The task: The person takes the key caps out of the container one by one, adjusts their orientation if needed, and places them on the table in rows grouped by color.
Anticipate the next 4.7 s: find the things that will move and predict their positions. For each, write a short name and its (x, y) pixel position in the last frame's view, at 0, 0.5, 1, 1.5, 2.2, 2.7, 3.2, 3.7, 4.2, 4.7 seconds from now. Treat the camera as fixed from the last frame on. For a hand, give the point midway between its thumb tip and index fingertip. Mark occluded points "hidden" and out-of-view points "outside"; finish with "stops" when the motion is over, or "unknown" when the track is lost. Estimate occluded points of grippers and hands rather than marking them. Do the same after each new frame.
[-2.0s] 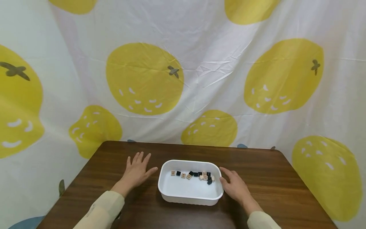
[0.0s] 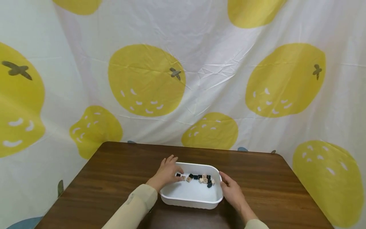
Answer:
beige key cap: (184, 178) (184, 178) (183, 178) (185, 176) (184, 171) (187, 170) (186, 169) (184, 166) (176, 162) (159, 156)
left hand: (185, 173) (186, 173) (186, 175) (188, 174) (187, 168) (189, 169) (188, 167) (189, 165) (182, 156) (163, 152)

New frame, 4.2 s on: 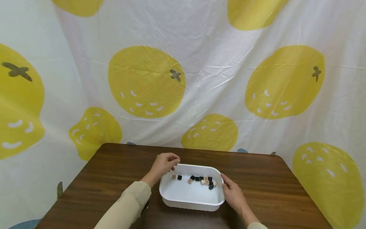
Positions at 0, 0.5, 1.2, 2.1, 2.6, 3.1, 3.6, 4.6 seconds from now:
beige key cap: (176, 163) (158, 158) (146, 174) (146, 178) stops
left hand: (182, 158) (162, 153) (150, 172) (150, 175) (155, 165) (169, 161) (183, 163) (191, 177)

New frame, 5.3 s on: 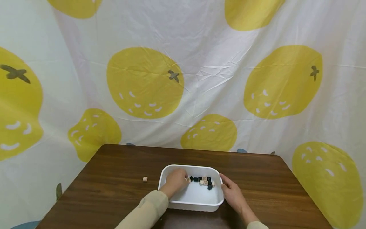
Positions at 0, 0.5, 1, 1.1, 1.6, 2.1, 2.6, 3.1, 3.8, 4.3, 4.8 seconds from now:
beige key cap: (188, 180) (188, 176) (188, 174) (187, 173) (185, 170) (168, 163) (148, 163) (139, 174) (141, 178) stops
left hand: (189, 177) (189, 173) (189, 172) (190, 170) (189, 167) (173, 160) (152, 160) (145, 171) (146, 176) (147, 174) (160, 160)

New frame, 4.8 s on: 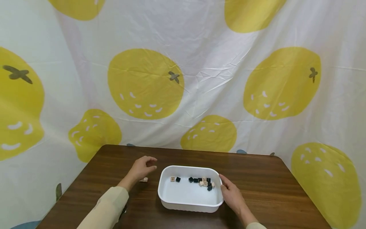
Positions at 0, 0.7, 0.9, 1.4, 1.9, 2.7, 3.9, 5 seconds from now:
beige key cap: (201, 183) (201, 183) (201, 183) (201, 183) (201, 183) (195, 175) (143, 166) (137, 178)
left hand: (160, 161) (197, 174) (202, 177) (203, 180) (201, 180) (198, 171) (149, 163) (142, 175)

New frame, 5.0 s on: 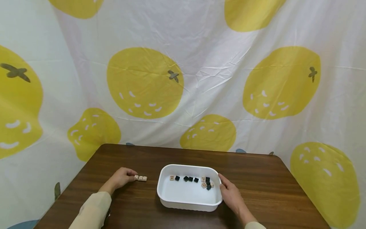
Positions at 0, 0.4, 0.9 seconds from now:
left hand: (142, 174) (143, 173) (144, 164)

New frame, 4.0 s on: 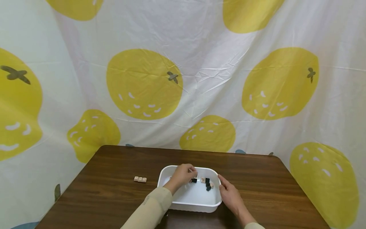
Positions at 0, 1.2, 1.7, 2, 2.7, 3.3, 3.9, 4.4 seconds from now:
beige key cap: (196, 174) (177, 165) (158, 162) (145, 163) (126, 171) (130, 177) (133, 177) (134, 177)
left hand: (198, 171) (180, 163) (162, 159) (149, 160) (131, 169) (136, 174) stops

